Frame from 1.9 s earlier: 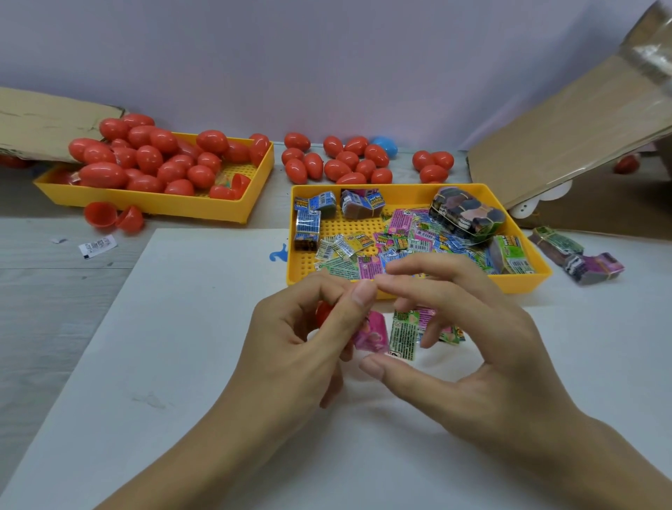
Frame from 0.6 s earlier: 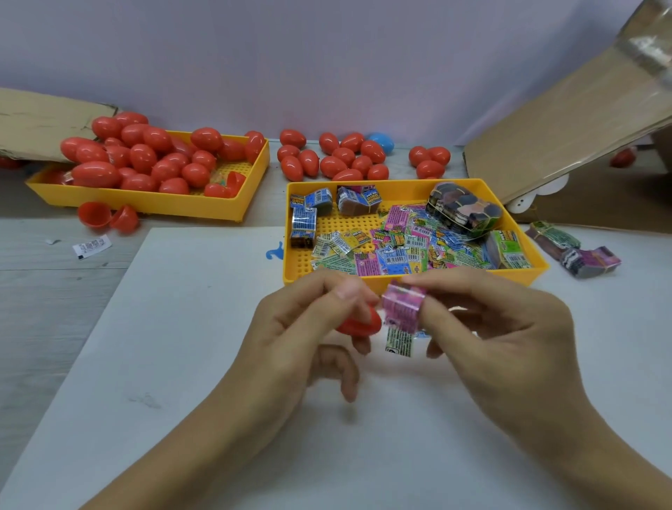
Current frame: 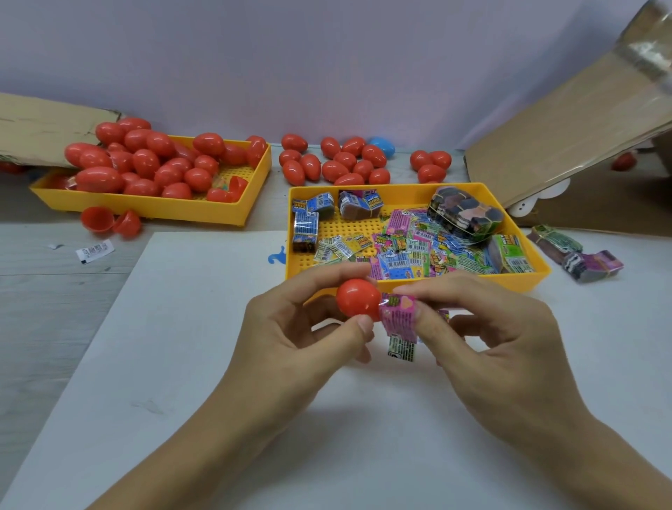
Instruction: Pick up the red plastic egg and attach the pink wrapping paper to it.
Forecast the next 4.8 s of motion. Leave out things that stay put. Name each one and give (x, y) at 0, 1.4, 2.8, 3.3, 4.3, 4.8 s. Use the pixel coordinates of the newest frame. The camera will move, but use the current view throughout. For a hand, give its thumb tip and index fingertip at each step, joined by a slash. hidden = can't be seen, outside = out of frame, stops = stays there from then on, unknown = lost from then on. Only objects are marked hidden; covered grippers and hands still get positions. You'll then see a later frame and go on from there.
red plastic egg: (358, 300) (359, 299) (371, 304) (368, 302) (387, 307) (392, 309)
pink wrapper sleeve: (399, 317) (395, 315) (407, 314) (401, 311) (417, 316) (418, 323)
left hand: (379, 331)/(378, 272) (373, 312)/(374, 252) (390, 323)/(384, 267) (382, 322)/(380, 265) (390, 324)/(378, 271) (391, 327)/(384, 271)
right hand: (406, 304)/(393, 291) (406, 315)/(400, 298) (411, 313)/(401, 296) (411, 306)/(394, 291) (421, 298)/(387, 308) (420, 294)/(379, 309)

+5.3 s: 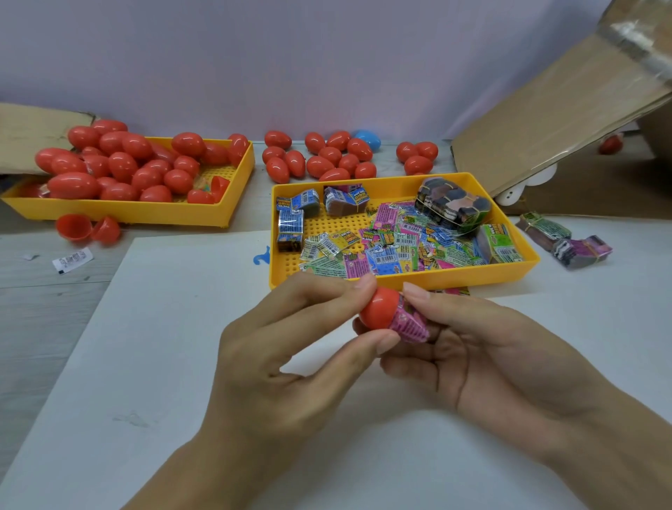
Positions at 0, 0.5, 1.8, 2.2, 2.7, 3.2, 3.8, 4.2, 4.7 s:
red plastic egg: (383, 309) (377, 311) (369, 305) (369, 315) (371, 308) (375, 300) (368, 296) (386, 316) (390, 318)
pink wrapper sleeve: (408, 321) (405, 323) (389, 312) (380, 315) (368, 308) (380, 300) (381, 296) (401, 325) (404, 326)
left hand: (385, 332)/(367, 266) (385, 333)/(371, 286) (370, 316)/(372, 292) (370, 327)/(365, 293) (349, 309)/(355, 283) (368, 323)/(365, 278) (376, 330)/(365, 272) (393, 342)/(381, 274) (390, 340)/(387, 279)
right hand: (407, 292)/(359, 305) (405, 299)/(367, 299) (366, 332)/(381, 304) (365, 343)/(365, 283) (360, 346)/(370, 272) (410, 322)/(383, 261) (403, 294)/(374, 308) (401, 307)/(373, 295) (400, 301)/(372, 301)

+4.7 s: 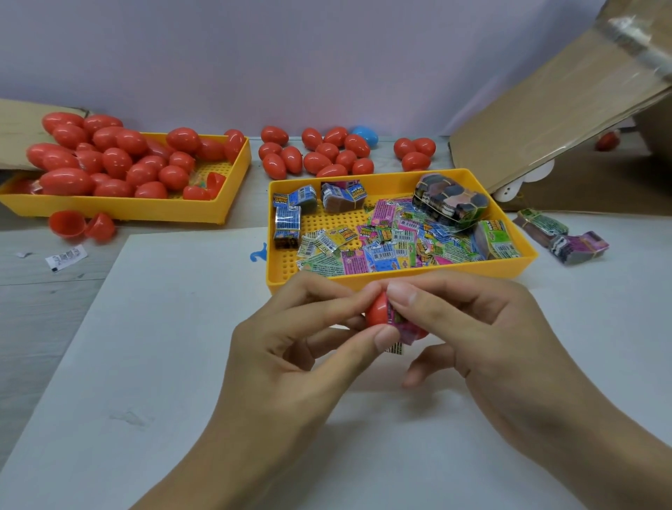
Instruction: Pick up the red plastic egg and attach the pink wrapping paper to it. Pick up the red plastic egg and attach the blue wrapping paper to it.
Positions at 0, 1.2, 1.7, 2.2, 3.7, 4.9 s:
red plastic egg: (388, 314) (369, 297) (382, 273) outside hidden hidden
pink wrapper sleeve: (402, 322) (375, 296) (384, 273) outside hidden hidden
red plastic egg: (184, 139) (184, 139) (184, 139) (184, 139) (334, 194) (358, 300)
left hand: (388, 336)/(386, 275) (362, 324)/(357, 261) (374, 318)/(348, 233) (364, 317)/(361, 269) (379, 213)/(340, 176) (361, 265)/(359, 297)
right hand: (398, 297)/(370, 298) (386, 303)/(368, 296) (396, 307)/(423, 228) outside (361, 252)/(352, 275) (371, 307)/(359, 292)

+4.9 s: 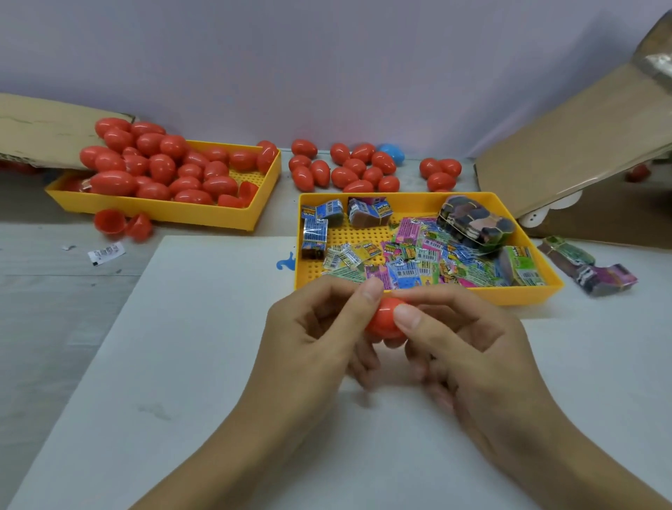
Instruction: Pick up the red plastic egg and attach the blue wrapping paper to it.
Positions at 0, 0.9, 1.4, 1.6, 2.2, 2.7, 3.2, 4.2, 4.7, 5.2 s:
red plastic egg: (386, 318) (379, 306) (384, 309) (384, 308) (369, 307) (374, 309) (383, 304) (370, 304) (364, 318) (358, 318)
blue wrapper sleeve: hidden hidden hidden hidden hidden hidden hidden (434, 266) (421, 315) (406, 311)
green wrapper sleeve: (439, 354) (439, 354) (439, 354) (439, 354) (439, 354) (500, 326) (549, 303) hidden hidden hidden
left hand: (391, 284)/(385, 314) (347, 281)/(382, 304) (373, 311)/(391, 285) (379, 327)/(386, 275) (383, 304)/(377, 294) (392, 337)/(396, 277) (395, 329)/(375, 265) (392, 312)/(372, 265) (371, 312)/(407, 305) (389, 312)/(406, 329)
right hand: (399, 326)/(386, 309) (394, 338)/(387, 294) (422, 286)/(390, 318) (413, 311)/(388, 300) (411, 312)/(386, 296) (400, 329)/(394, 290) (397, 320)/(409, 267) (440, 278)/(450, 272) (437, 309)/(430, 331) (426, 315)/(416, 319)

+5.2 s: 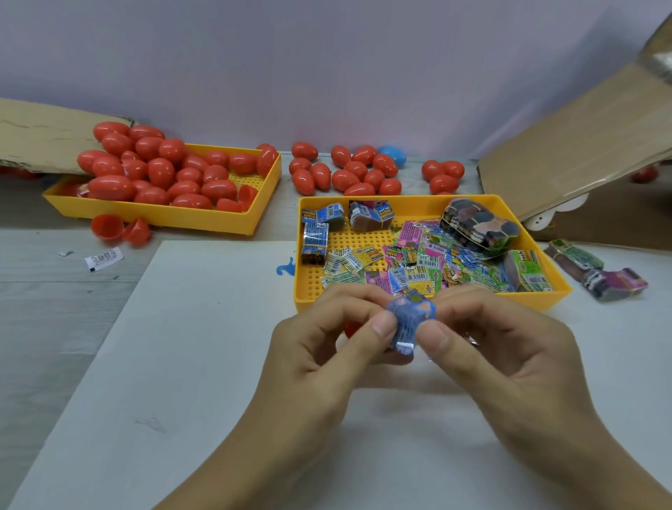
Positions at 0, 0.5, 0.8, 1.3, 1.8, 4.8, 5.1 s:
red plastic egg: (359, 327) (357, 329) (364, 327) (364, 346) (376, 324) (390, 318) (391, 313)
blue wrapper sleeve: (410, 320) (413, 315) (420, 324) (416, 343) (421, 329) (415, 327) (414, 319)
left hand: (391, 321)/(409, 338) (394, 323)/(406, 315) (400, 345)/(407, 344) (413, 333)/(415, 360) (393, 325)/(359, 253) (431, 328)/(416, 282) (397, 342)/(389, 271)
right hand: (431, 326)/(420, 328) (432, 329)/(423, 329) (435, 333)/(430, 321) (411, 336)/(405, 311) (417, 332)/(420, 309) (445, 265)/(365, 292) (451, 272)/(370, 301)

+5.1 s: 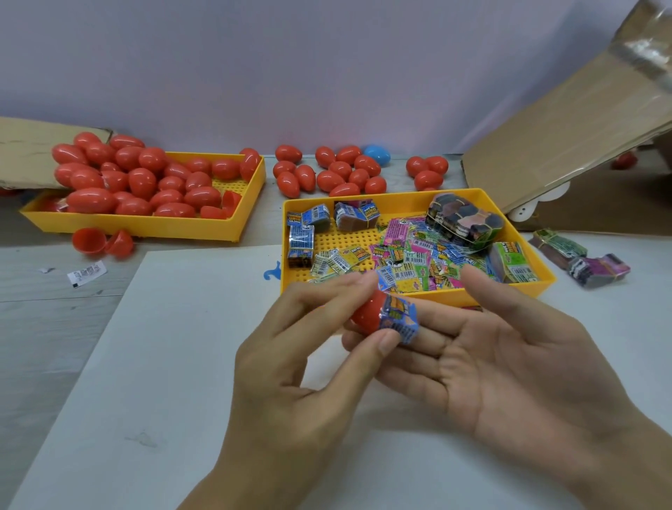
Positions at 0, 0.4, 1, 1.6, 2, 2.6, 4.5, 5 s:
red plastic egg: (376, 313) (384, 322) (393, 330) (401, 335) (385, 320) (385, 333) hidden hidden
blue wrapper sleeve: (399, 318) (408, 327) (412, 346) (409, 339) (382, 317) (392, 331) hidden hidden
left hand: (383, 342)/(371, 271) (390, 346)/(377, 294) (391, 344)/(393, 291) (393, 344)/(393, 295) (386, 343)/(380, 286) (399, 360)/(390, 293) unknown
right hand: (433, 269)/(356, 302) (441, 285)/(357, 311) (406, 327)/(373, 333) (405, 324)/(370, 328) (411, 310)/(377, 310) (416, 308)/(378, 327) unknown

